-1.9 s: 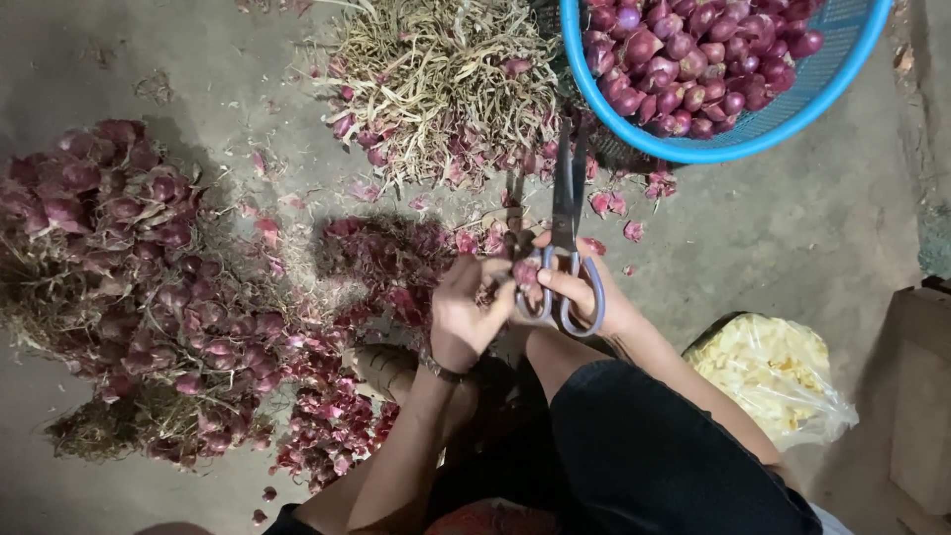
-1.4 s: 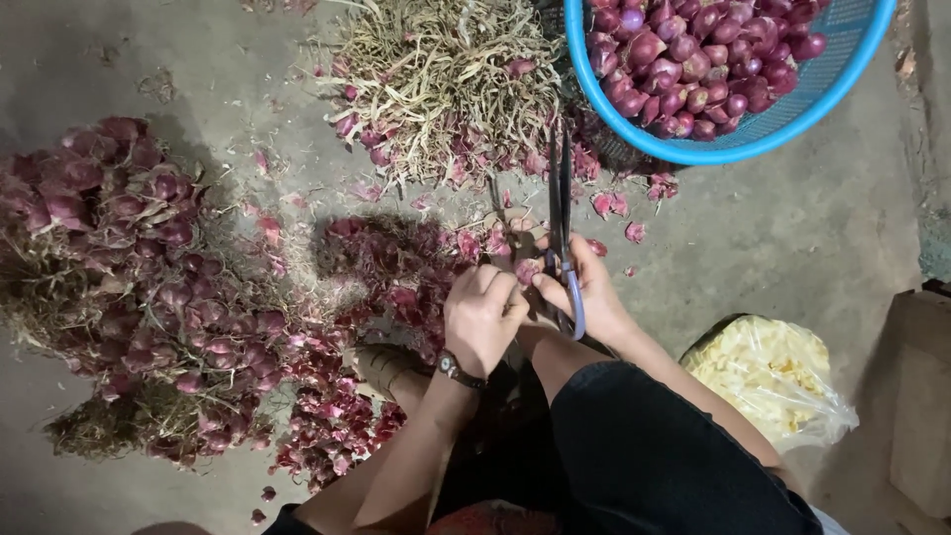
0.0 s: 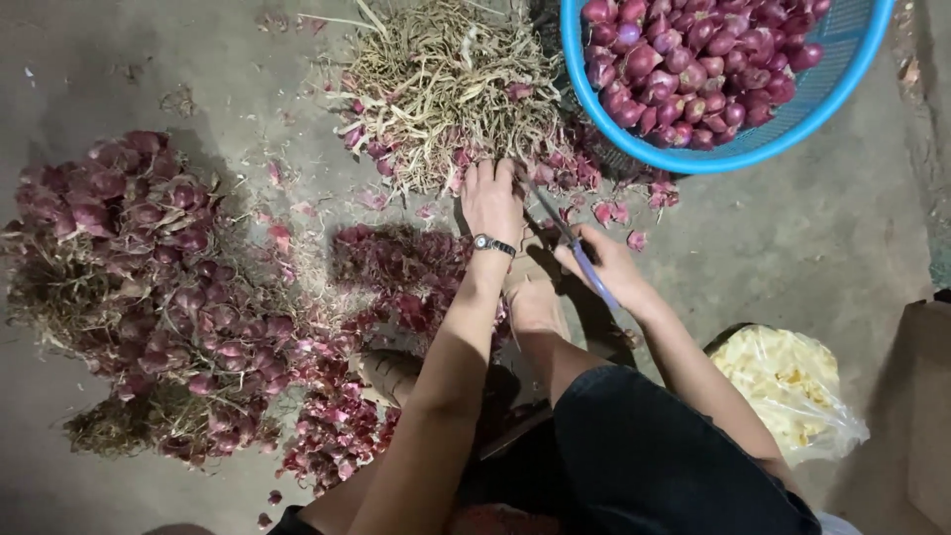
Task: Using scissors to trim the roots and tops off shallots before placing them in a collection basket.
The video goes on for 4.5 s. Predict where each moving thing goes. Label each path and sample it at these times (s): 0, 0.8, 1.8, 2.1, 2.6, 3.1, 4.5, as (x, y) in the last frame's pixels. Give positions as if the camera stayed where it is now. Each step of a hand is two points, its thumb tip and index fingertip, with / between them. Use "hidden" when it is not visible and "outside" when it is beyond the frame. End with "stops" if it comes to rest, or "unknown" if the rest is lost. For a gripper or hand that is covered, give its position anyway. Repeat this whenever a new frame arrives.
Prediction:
scissors with purple handles: (572, 242) (553, 259) (527, 263) (557, 259) (564, 230) (581, 240) (597, 277)
small purple shallot: hidden (471, 216) (495, 240) (503, 248) (518, 270) (558, 255) hidden
left hand: (511, 187)/(511, 170) (477, 211)/(474, 202) (473, 238)/(468, 231) (508, 258)/(502, 233) (523, 282)/(515, 241) (546, 267)/(560, 244) (497, 209)/(490, 206)
right hand: (559, 252)/(565, 241) (543, 270)/(553, 268) (526, 296)/(540, 261) (525, 276)/(544, 243) (529, 257)/(548, 231) (554, 264)/(574, 229) (589, 293)/(594, 286)

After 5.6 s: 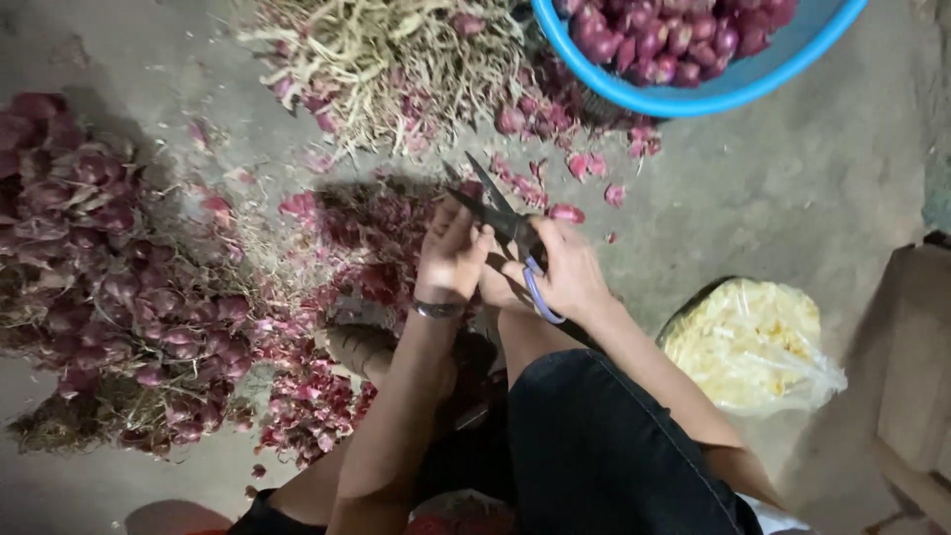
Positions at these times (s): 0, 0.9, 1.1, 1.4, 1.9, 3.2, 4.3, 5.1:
scissors with purple handles: (519, 233) (556, 199) (561, 202) (567, 204) (652, 164) (555, 196) (547, 209) (525, 211)
small purple shallot: hidden (516, 220) (521, 222) (518, 235) (612, 145) hidden hidden hidden
small purple shallot: hidden hidden hidden hidden hidden (516, 211) (515, 228) (504, 237)
left hand: (465, 209)/(464, 197) (503, 237)/(505, 224) (501, 237)/(505, 233) (463, 212)/(473, 205) (505, 167)/(497, 164) (505, 229)/(503, 203) (510, 245)/(506, 211) (509, 247)/(509, 223)
right hand: (508, 269)/(526, 221) (515, 238)/(535, 193) (523, 240)/(539, 195) (538, 248)/(548, 201) (619, 166)/(655, 137) (512, 220)/(540, 181) (522, 240)/(544, 193) (522, 238)/(533, 195)

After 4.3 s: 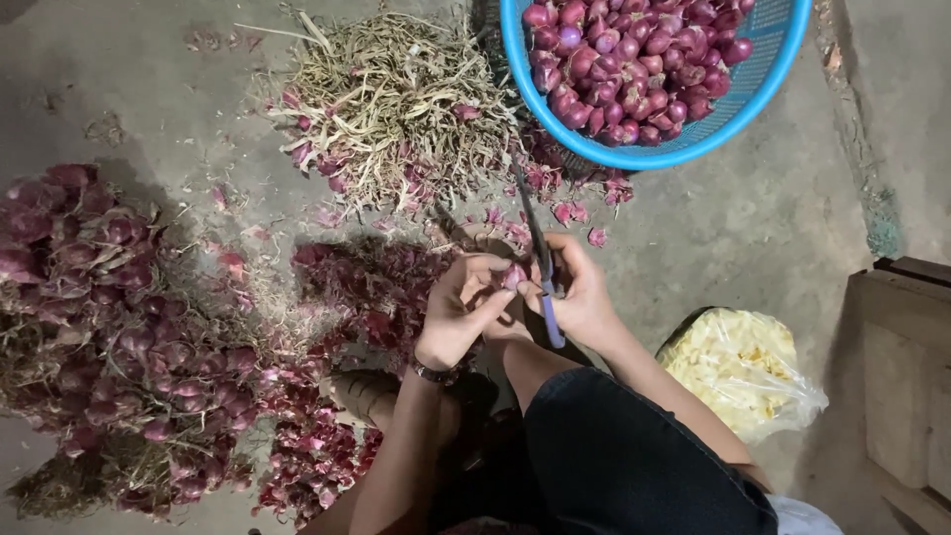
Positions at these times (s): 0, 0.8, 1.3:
scissors with purple handles: (541, 259) (520, 261) (549, 264)

